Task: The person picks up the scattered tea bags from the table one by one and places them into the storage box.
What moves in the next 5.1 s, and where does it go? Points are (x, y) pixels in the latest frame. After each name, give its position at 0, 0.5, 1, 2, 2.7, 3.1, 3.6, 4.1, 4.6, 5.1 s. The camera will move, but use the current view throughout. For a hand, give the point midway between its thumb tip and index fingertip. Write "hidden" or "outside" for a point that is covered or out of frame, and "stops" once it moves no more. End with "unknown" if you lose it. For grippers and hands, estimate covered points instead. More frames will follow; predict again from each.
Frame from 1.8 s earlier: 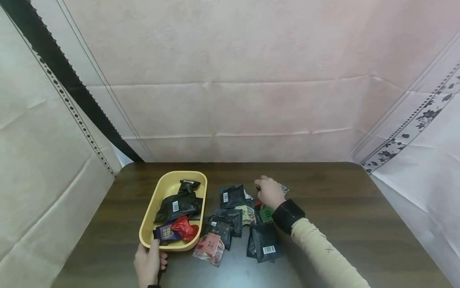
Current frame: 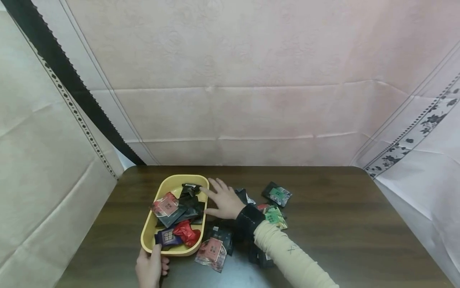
black tea bag with teal-green label: (277, 194) (277, 194) (271, 189) (275, 190) (238, 180) (193, 193) (162, 219) (170, 219) stops
black tea bag with barcode: (241, 195) (241, 195) (241, 195) (241, 195) (241, 195) (241, 195) (241, 195) (241, 195) (226, 202) (222, 197)
right hand: (201, 199) (254, 187) (266, 190) (271, 189) (237, 182) (196, 192) (158, 216) (218, 187) (222, 203) (224, 196)

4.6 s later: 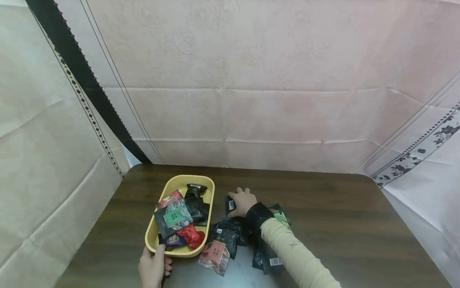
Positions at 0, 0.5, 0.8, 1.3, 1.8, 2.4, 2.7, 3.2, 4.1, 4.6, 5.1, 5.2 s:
black tea bag with barcode: (232, 204) (228, 199) (225, 188) (185, 200) (177, 204) stops
black tea bag with barcode: (272, 258) (272, 258) (272, 258) (272, 258) (272, 258) (272, 258) (272, 258) (272, 258) (283, 267) (243, 235) (187, 220) (178, 219)
right hand: (226, 205) (229, 198) (226, 187) (183, 200) (173, 217) (217, 209) (242, 215) (261, 254) (265, 252) (232, 217) (185, 203) (181, 200)

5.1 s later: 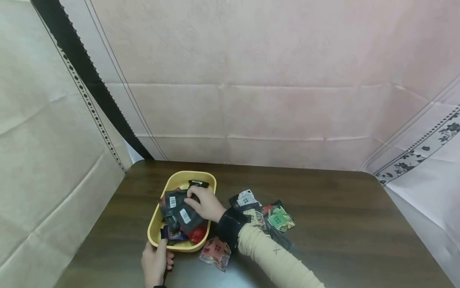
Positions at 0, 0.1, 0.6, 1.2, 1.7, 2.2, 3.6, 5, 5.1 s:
black tea bag with barcode: (188, 216) (178, 215) (180, 223) stops
black tea bag with barcode: (281, 238) (281, 238) (281, 238) (281, 238) (281, 238) (272, 246) (196, 186) stops
right hand: (186, 200) (182, 197) (202, 196) (252, 228) (265, 250) (271, 248) (190, 202) (268, 223) (270, 223)

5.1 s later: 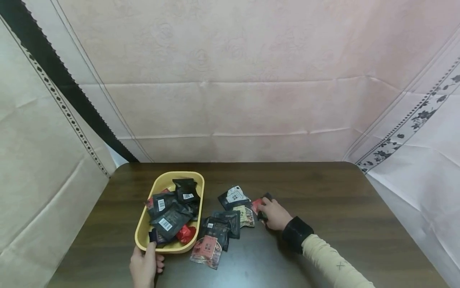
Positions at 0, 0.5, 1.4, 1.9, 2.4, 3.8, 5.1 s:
tea bag with green and yellow print: (262, 216) (261, 209) (173, 214) (177, 215) stops
black tea bag with red label: (259, 204) (259, 204) (259, 204) (259, 204) (259, 204) (260, 203) (165, 202)
right hand: (260, 218) (257, 211) (169, 215) (172, 215) (223, 205) (259, 206) (162, 204)

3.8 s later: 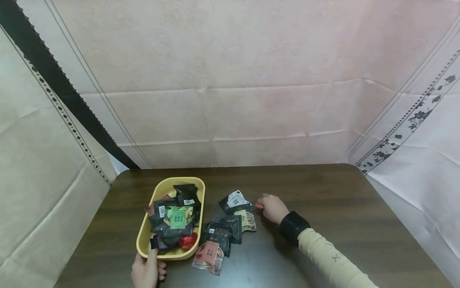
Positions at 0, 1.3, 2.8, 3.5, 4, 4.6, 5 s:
black tea bag with red label: (259, 206) (166, 207) (170, 199) stops
tea bag with pale yellow label: (245, 220) (245, 220) (247, 223) (245, 219) (234, 210) (173, 215) (171, 221)
right hand: (260, 210) (163, 209) (241, 222) (247, 229) (235, 215) (168, 213) (171, 210)

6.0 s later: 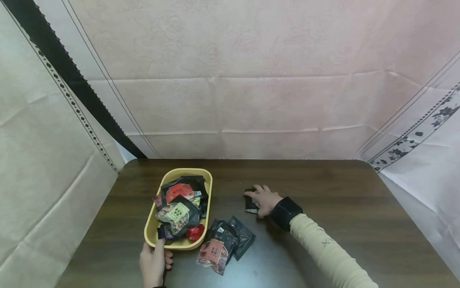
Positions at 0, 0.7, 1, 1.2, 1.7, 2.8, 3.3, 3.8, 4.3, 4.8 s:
black tea bag with white label: (252, 198) (252, 199) (255, 201) (252, 201) (204, 185) (200, 186) stops
right hand: (251, 204) (251, 206) (255, 209) (252, 206) (205, 188) (212, 178) (247, 196) (247, 201) (250, 203) (246, 199)

